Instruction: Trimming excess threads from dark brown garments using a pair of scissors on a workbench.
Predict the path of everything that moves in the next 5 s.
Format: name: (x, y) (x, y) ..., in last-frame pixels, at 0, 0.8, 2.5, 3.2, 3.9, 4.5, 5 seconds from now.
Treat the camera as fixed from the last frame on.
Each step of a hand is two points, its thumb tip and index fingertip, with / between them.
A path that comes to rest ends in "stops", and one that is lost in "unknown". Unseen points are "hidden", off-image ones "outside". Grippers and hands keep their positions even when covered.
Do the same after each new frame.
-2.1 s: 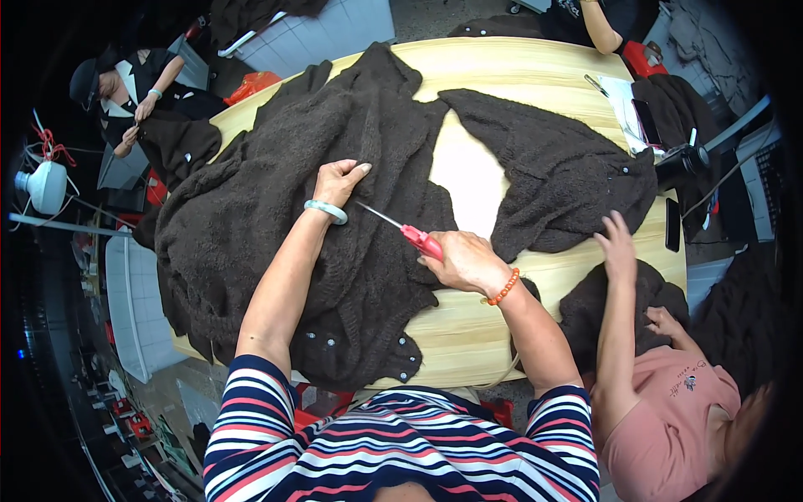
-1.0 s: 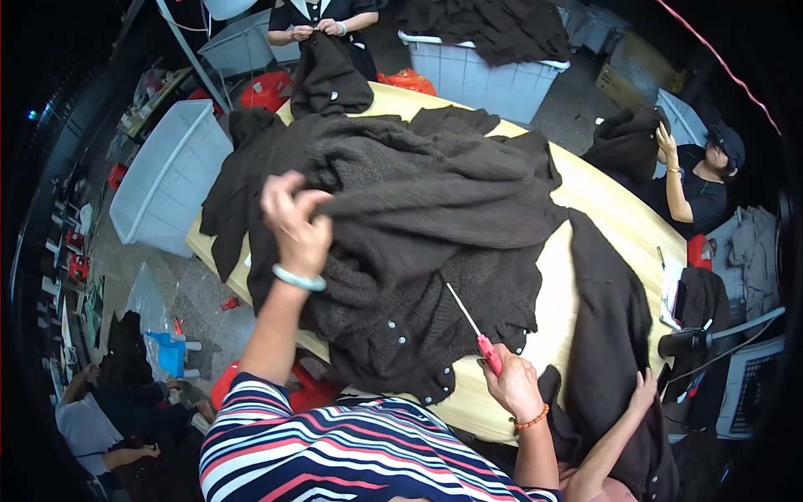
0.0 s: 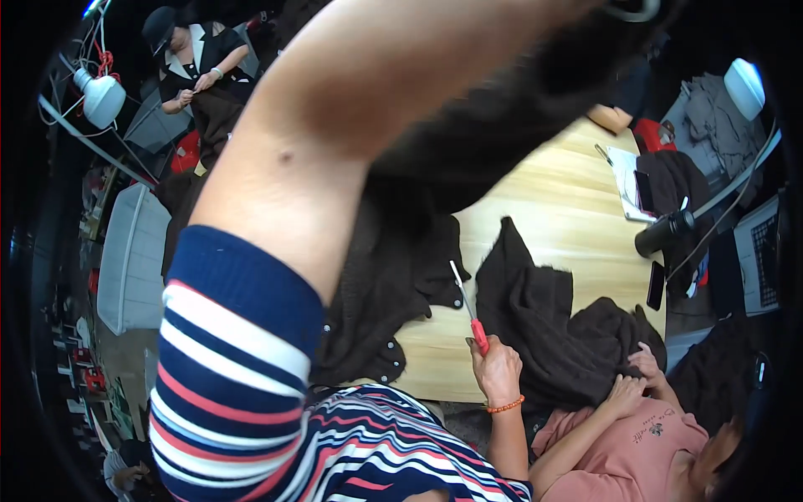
red-handled tool with long metal tip and hose: (478, 331) (437, 312) (356, 205) (354, 219) (370, 296) (419, 258) (570, 226)
dark brown knit cardigan: (489, 125) (521, 85) stops
dark brown knit cardigan: hidden (316, 224) (303, 206) (304, 212) (301, 218) (300, 235) (331, 250)
left hand: outside (339, 235)/(321, 219) (342, 195)/(342, 190) (344, 209)/(344, 203) (340, 221)/(341, 216) (391, 260)/(391, 259) (370, 326)/(358, 295)
right hand: (471, 341)/(484, 348) (442, 322)/(442, 309) (356, 222)/(368, 220) (355, 236)/(370, 237) (372, 308)/(385, 303) (399, 281)/(413, 265) (539, 234)/(544, 226)

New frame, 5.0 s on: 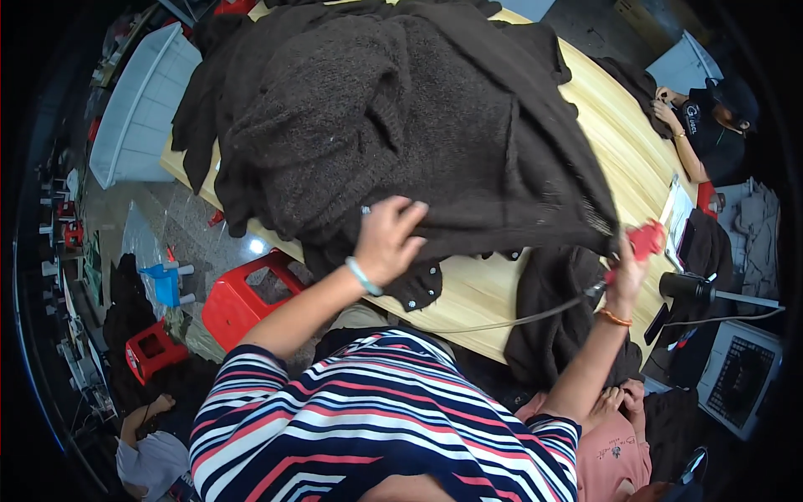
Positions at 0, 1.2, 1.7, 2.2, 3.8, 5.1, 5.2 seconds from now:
red-handled tool with long metal tip and hose: (645, 241) (623, 34) (543, 168) (516, 206) (447, 199) (499, 290) (500, 291)
dark brown knit cardigan: (408, 144) (416, 119) (403, 133) (429, 134) (430, 135) (438, 145) (436, 144)
left hand: (422, 245)/(424, 207) outside (337, 32)/(341, 39) (409, 78)/(416, 76) (384, 111)/(391, 110) (428, 211)/(436, 199) (426, 219)/(434, 205)
right hand: (618, 231)/(622, 225) (586, 50)/(592, 50) (526, 188)/(533, 170) (499, 214)/(515, 209) (445, 220)/(465, 214) (489, 309)/(504, 303) (491, 308)/(506, 302)

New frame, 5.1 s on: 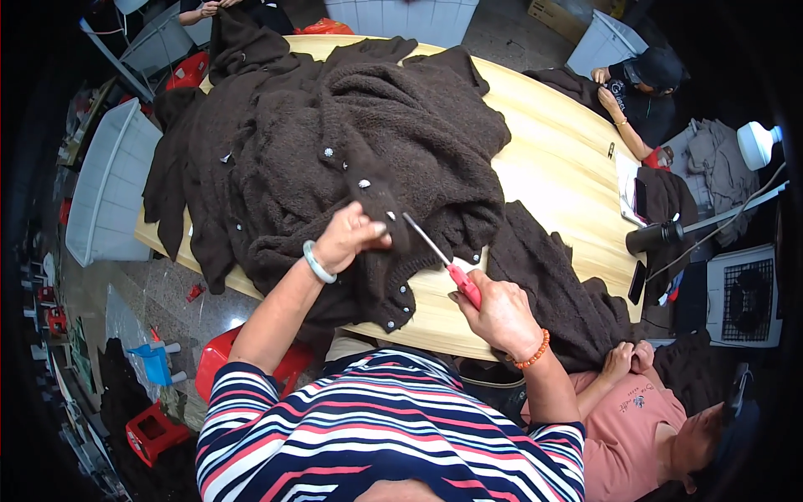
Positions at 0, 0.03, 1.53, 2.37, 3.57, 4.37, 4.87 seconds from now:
red-handled tool with long metal tip and hose: (460, 280) (462, 280) (444, 255) hidden (525, 203) (372, 164) (374, 151)
dark brown knit cardigan: (383, 176) (381, 175) (378, 171) (453, 170) (549, 166) stops
dark brown knit cardigan: hidden hidden hidden hidden (298, 160) (256, 172) (281, 183)
left hand: (382, 227)/(387, 217) (382, 235)/(387, 223) (345, 184)/(341, 179) (512, 303)/(547, 289) (260, 52)/(265, 29) (324, 234)/(322, 227) (321, 279)/(314, 250)
right hand: (456, 298)/(469, 291) (458, 297)/(471, 290) (444, 271)/(457, 263) (488, 225)/(489, 203) (514, 216)/(518, 200) (363, 181)/(370, 166) (363, 171)/(371, 153)

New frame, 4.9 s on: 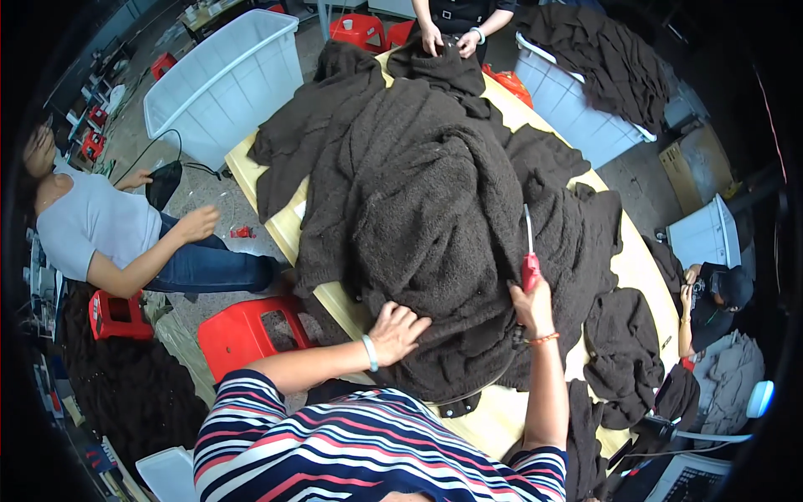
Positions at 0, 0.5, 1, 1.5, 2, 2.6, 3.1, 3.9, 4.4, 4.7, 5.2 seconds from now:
red-handled tool with long metal tip and hose: (531, 270) (682, 332) (630, 274) (532, 381) (552, 313) (588, 309) (516, 412) (527, 408) (541, 396) (526, 386) (520, 405)
dark brown knit cardigan: (433, 238) (518, 304) (514, 266) (496, 254) (500, 264) (495, 259) (482, 250) (478, 253) (484, 259) (485, 256) (467, 248)
left hand: (417, 345)/(429, 320) (495, 438)/(488, 427) (521, 294)/(521, 288) (503, 290)/(503, 281) (514, 331)/(515, 319) (515, 319)/(518, 318) (498, 309)/(506, 312) (499, 331)/(496, 321) (515, 271)/(514, 266) (503, 277)/(508, 276) (460, 331)/(468, 322)
right hand: (513, 282)/(525, 268) (665, 335)/(672, 321) (613, 275)/(617, 285) (524, 396)/(531, 387) (538, 328)/(540, 323) (574, 320)/(581, 318) (513, 422)/(521, 416) (519, 419)/(527, 412) (533, 405)/(541, 396) (524, 397)/(531, 389) (518, 415)/(523, 409)

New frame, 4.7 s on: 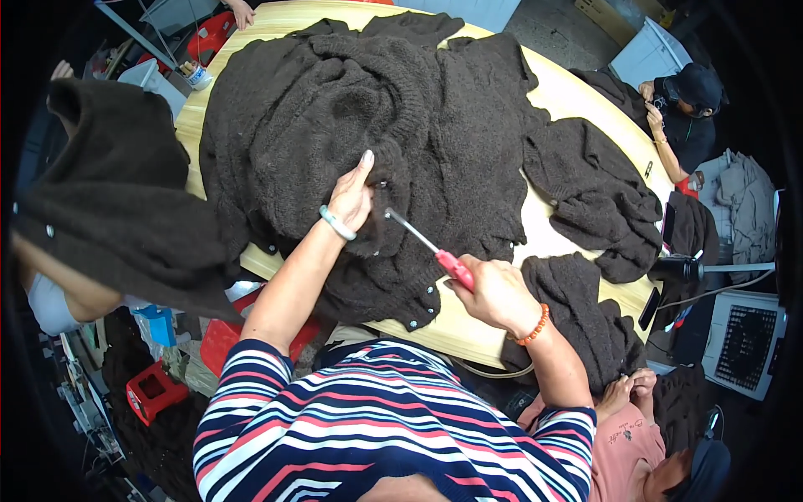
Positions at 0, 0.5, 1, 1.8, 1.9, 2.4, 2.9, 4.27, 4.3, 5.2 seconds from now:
red-handled tool with long metal tip and hose: (452, 266) (464, 292) (466, 304) (502, 239) (496, 237) (437, 215) (413, 177) (409, 246) (409, 244) (356, 224)
dark brown knit cardigan: (345, 151) (337, 154) (339, 167) (350, 166) (336, 167) (333, 180) (327, 182) (321, 180) (318, 180) (312, 176)
left hand: (374, 161)/(385, 158) (374, 237)/(378, 224) (399, 274)/(395, 270) (364, 83)/(360, 79) (369, 115)/(367, 107) (365, 164)/(367, 165) (359, 180)/(364, 179) (322, 193)/(328, 194) (315, 193)/(322, 194) (275, 189)/(279, 193)
right hand: (455, 280)/(463, 268) (465, 304)/(471, 296) (460, 319)/(468, 306) (487, 252)/(493, 243) (484, 251)/(489, 242) (433, 233)/(443, 220) (409, 200)/(408, 171) (405, 262)/(411, 242) (405, 263)/(409, 242) (355, 249)/(366, 229)

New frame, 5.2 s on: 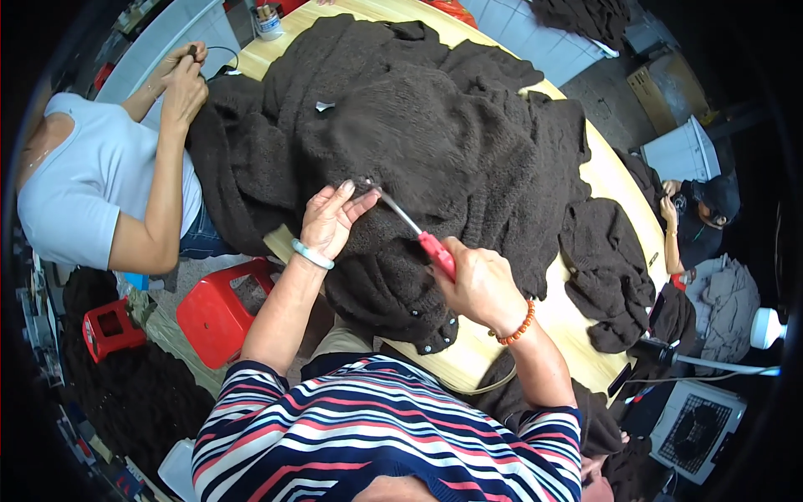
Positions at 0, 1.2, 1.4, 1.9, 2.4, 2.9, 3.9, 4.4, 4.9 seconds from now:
red-handled tool with long metal tip and hose: (434, 252) (506, 287) (511, 287) (515, 268) (561, 295) (554, 341) (515, 347) (494, 343) (505, 346)
dark brown knit cardigan: (401, 188) (419, 181) (440, 185) (334, 2) (394, 31) stops
dark brown knit cardigan: hidden hidden hidden (432, 205) (432, 205) (453, 177) (389, 178) (396, 194) (422, 182)
left hand: (346, 184)/(351, 190) (409, 306)/(422, 286) (409, 267)/(418, 258) unknown
right hand: (428, 276)/(441, 259) (498, 293)/(509, 309) (500, 290)/(510, 309) (502, 269)/(503, 268) (546, 289)/(540, 295) (547, 338)/(551, 336) (511, 353)/(513, 348) (491, 352)/(494, 342) (500, 351)/(501, 342)

